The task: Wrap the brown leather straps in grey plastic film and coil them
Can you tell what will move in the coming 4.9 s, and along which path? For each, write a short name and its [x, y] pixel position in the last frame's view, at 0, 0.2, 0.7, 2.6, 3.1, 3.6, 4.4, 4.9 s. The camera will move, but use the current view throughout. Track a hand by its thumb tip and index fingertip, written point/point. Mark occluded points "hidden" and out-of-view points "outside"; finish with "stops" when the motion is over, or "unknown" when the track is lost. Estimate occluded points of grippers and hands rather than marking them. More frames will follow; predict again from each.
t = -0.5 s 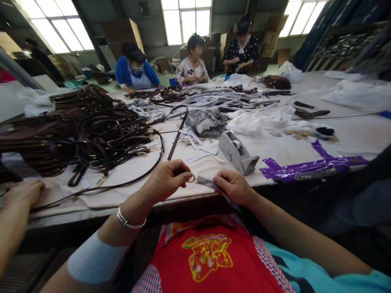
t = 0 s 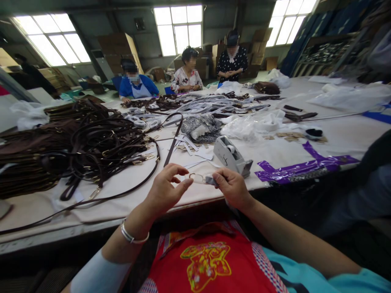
brown leather strap in grey film sleeve: [210, 181] [208, 183] [210, 190] [181, 169] [194, 176] [197, 181] [209, 205] [213, 204]
left hand: [194, 181]/[191, 176] [199, 181]/[195, 185] [189, 171]/[192, 170] unknown
right hand: [213, 175]/[214, 183] [212, 177]/[212, 184] [211, 205]/[210, 199] [284, 207]/[283, 211] [307, 212]/[305, 215] [271, 208]/[268, 205] [226, 209]/[230, 219] [224, 210]/[232, 221]

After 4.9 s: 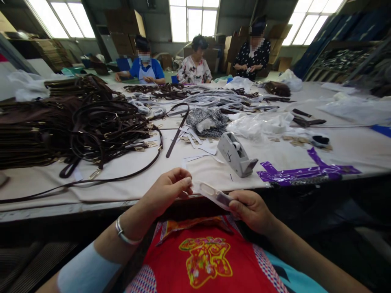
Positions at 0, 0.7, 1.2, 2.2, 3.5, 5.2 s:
brown leather strap in grey film sleeve: [217, 196] [211, 198] [212, 201] [213, 198] [218, 203] [204, 208]
left hand: [195, 183]/[192, 185] [198, 191]/[197, 187] [203, 198]/[203, 197] [198, 191]/[198, 190] [194, 198]/[188, 196] [167, 212]/[162, 225]
right hand: [229, 203]/[234, 215] [227, 206]/[231, 216] [224, 207]/[225, 216] [228, 206]/[230, 215] [231, 220]/[226, 210] [255, 202]/[248, 200]

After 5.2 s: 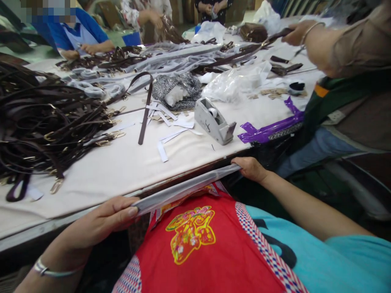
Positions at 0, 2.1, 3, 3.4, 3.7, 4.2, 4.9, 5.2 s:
brown leather strap in grey film sleeve: [186, 187] [192, 187] [190, 186] [190, 183] [192, 183] [193, 175] [194, 179] [196, 180]
left hand: [139, 209]/[138, 222] [176, 188]/[176, 201] [169, 197]/[171, 211] [171, 199]/[171, 212] [178, 199]/[177, 209] [187, 186]/[183, 182] [184, 193]/[186, 182] [183, 186]/[183, 186]
right hand: [237, 166]/[231, 166] [253, 179]/[255, 182] [211, 185]/[202, 176] [211, 174]/[201, 172] [208, 178]/[201, 179] [205, 178]/[199, 179] [214, 170]/[206, 168] [213, 172]/[205, 170]

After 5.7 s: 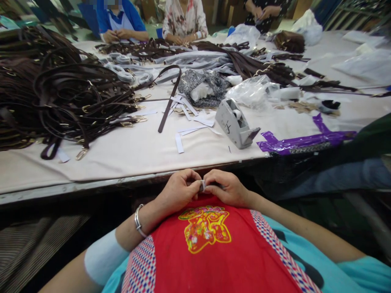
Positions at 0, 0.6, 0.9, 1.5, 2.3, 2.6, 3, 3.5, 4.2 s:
brown leather strap in grey film sleeve: [203, 186] [202, 186] [206, 185] [210, 177] [202, 158] [211, 169] [194, 163] [198, 163] [186, 145]
left hand: [203, 182]/[201, 184] [206, 187]/[200, 199] [202, 188]/[198, 199] [208, 180]/[208, 187] [189, 162]/[198, 156] [200, 181]/[194, 187] [186, 150]/[185, 166] [190, 159]/[190, 162] [174, 130]/[180, 140]
right hand: [207, 189]/[205, 188] [207, 189]/[206, 187] [212, 190]/[204, 180] [219, 176]/[213, 174] [230, 167]/[222, 175] [228, 156]/[228, 157] [216, 180]/[207, 174] [228, 179]/[220, 186] [206, 178]/[203, 175]

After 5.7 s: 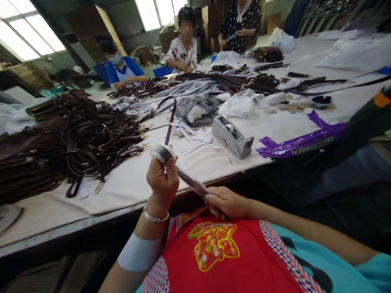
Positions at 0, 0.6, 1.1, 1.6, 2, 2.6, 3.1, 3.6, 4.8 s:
brown leather strap in grey film sleeve: [168, 158] [205, 187] [199, 191] [197, 180] [201, 202] [204, 213] [202, 208] [170, 213] [158, 204]
white and brown paper strip: [181, 162] [181, 162] [181, 162] [181, 162] [181, 162] [181, 162] [181, 162] [181, 162] [174, 172]
left hand: [172, 160]/[172, 157] [205, 198]/[200, 202] [188, 182]/[192, 200] [186, 177]/[195, 180] [196, 195]/[204, 203] [200, 217]/[206, 221] [197, 214]/[200, 220] [164, 218]/[172, 215] [152, 209]/[162, 204]
right hand: [205, 196]/[210, 204] [227, 188]/[226, 185] [218, 188]/[207, 188] [204, 179]/[203, 190] [211, 200]/[213, 195] [205, 221]/[206, 211] [210, 213]/[203, 201] [203, 165]/[201, 165] [183, 173]/[188, 179]

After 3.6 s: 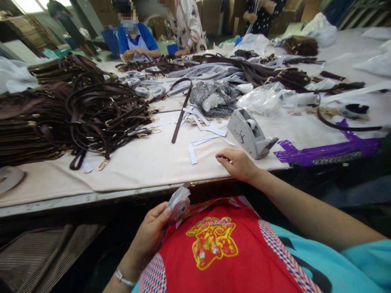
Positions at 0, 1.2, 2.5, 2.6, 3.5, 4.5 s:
brown leather strap in grey film sleeve: [179, 204] [167, 193] [183, 181] [184, 182] [192, 183] [200, 211]
white and brown paper strip: [192, 153] [188, 161] [196, 185] [195, 185] [188, 184] [203, 213]
left hand: [173, 209]/[180, 206] [161, 197]/[171, 193] [171, 178]/[179, 180] [173, 179]/[180, 182] [192, 189]/[193, 191] [206, 215]/[202, 223]
right hand: [218, 159]/[215, 159] [197, 165]/[200, 171] [204, 191]/[208, 196] [204, 191]/[207, 197] [206, 199]/[200, 201] [204, 210]/[202, 211]

